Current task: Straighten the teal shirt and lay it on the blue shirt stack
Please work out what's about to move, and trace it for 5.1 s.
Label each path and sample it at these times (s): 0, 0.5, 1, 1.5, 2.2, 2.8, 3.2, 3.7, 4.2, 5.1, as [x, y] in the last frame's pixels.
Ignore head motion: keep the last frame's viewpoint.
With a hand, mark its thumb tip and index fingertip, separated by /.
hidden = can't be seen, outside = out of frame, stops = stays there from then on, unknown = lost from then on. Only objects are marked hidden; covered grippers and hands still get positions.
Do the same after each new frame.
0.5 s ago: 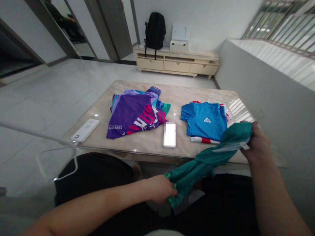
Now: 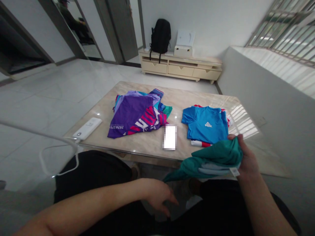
teal shirt: [213, 161] [191, 178] [187, 167] [188, 167] [184, 170] [174, 165] [176, 172] [175, 171] [172, 175] [162, 178]
left hand: [169, 220]/[179, 210] [182, 183]/[181, 181] [178, 173]/[176, 178] [179, 173]/[179, 172] [183, 186]/[177, 182] [180, 173]/[178, 161] [177, 166]/[181, 169] [169, 168]/[171, 171] [145, 173]/[148, 170] [141, 172]/[140, 167]
right hand: [238, 135]/[227, 140] [205, 154]/[198, 164] [204, 143]/[200, 148] [201, 150]/[202, 155] [188, 159]/[184, 161] [179, 169]/[169, 162] [179, 166]/[173, 163] [194, 152]/[192, 154] [196, 156]/[194, 158] [191, 163]/[189, 159]

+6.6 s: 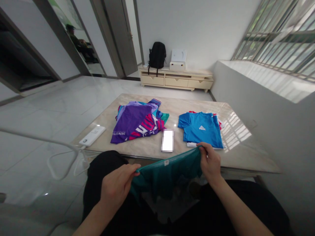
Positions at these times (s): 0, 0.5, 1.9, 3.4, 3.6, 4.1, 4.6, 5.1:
left hand: [135, 172]/[140, 168] [146, 157]/[147, 160] [166, 169]/[166, 170] [162, 165]/[165, 167] [163, 168]/[167, 170] [153, 163]/[156, 163] [152, 160]/[156, 161] [154, 167]/[157, 162]
right hand: [201, 147]/[197, 145] [194, 148]/[193, 150] [169, 172]/[171, 171] [171, 174]/[170, 158] [169, 178]/[169, 160] [169, 172]/[171, 172] [171, 172]/[168, 171] [172, 171]/[170, 172]

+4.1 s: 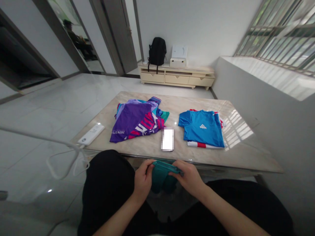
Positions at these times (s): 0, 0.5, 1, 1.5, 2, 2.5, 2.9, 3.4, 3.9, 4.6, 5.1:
teal shirt: [163, 176] [165, 175] [162, 177] [161, 180] [162, 177] [161, 189] [163, 185] [163, 183] [161, 180] [161, 184] [163, 188]
left hand: [152, 163]/[156, 163] [151, 160]/[156, 161] [153, 167]/[156, 163] [158, 170]/[160, 168] [155, 168]/[156, 164] [165, 173]/[164, 178] [166, 170]/[164, 178] [166, 169]/[164, 176] [162, 173]/[162, 174] [152, 170]/[153, 169] [161, 175]/[160, 167]
right hand: [169, 173]/[171, 172] [171, 173]/[168, 171] [172, 171]/[170, 172] [170, 173]/[167, 170] [178, 173]/[167, 167] [176, 150]/[172, 143] [175, 146]/[171, 140] [174, 145]/[171, 142] [160, 191]/[159, 157] [166, 177]/[166, 170] [164, 178]/[165, 177]

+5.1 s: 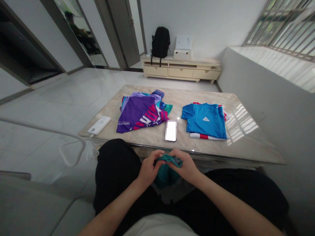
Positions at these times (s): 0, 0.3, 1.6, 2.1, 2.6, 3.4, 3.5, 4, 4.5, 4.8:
teal shirt: [166, 171] [172, 166] [169, 183] [164, 186] [169, 180] [181, 171] [181, 171] [181, 171] [181, 168] [181, 173]
left hand: [164, 160]/[164, 154] [165, 162]/[166, 163] unknown
right hand: [167, 162]/[168, 161] [175, 155]/[174, 155] [175, 141]/[176, 142] [180, 181]/[168, 187] [192, 183]/[193, 182] [200, 166]/[192, 165] [201, 165]/[193, 165] [200, 162]/[197, 162] [201, 159]/[198, 160] [201, 159]/[199, 160]

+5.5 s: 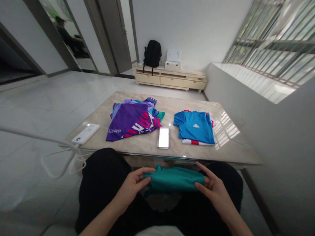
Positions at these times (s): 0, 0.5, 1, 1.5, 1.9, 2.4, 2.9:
teal shirt: [174, 180] [169, 184] [171, 180] [177, 175] [206, 87] [196, 125] [194, 125]
left hand: [153, 178]/[155, 171] [147, 173]/[152, 167] [147, 183]/[152, 178] [160, 152]/[160, 154] [193, 72]/[190, 73] [178, 135]/[177, 136] [135, 128]/[134, 123]
right hand: [196, 183]/[195, 163] [194, 178]/[191, 171] [192, 179]/[190, 174] [206, 152]/[205, 156] [243, 74]/[243, 77] [212, 140]/[212, 142] [184, 137]/[183, 140]

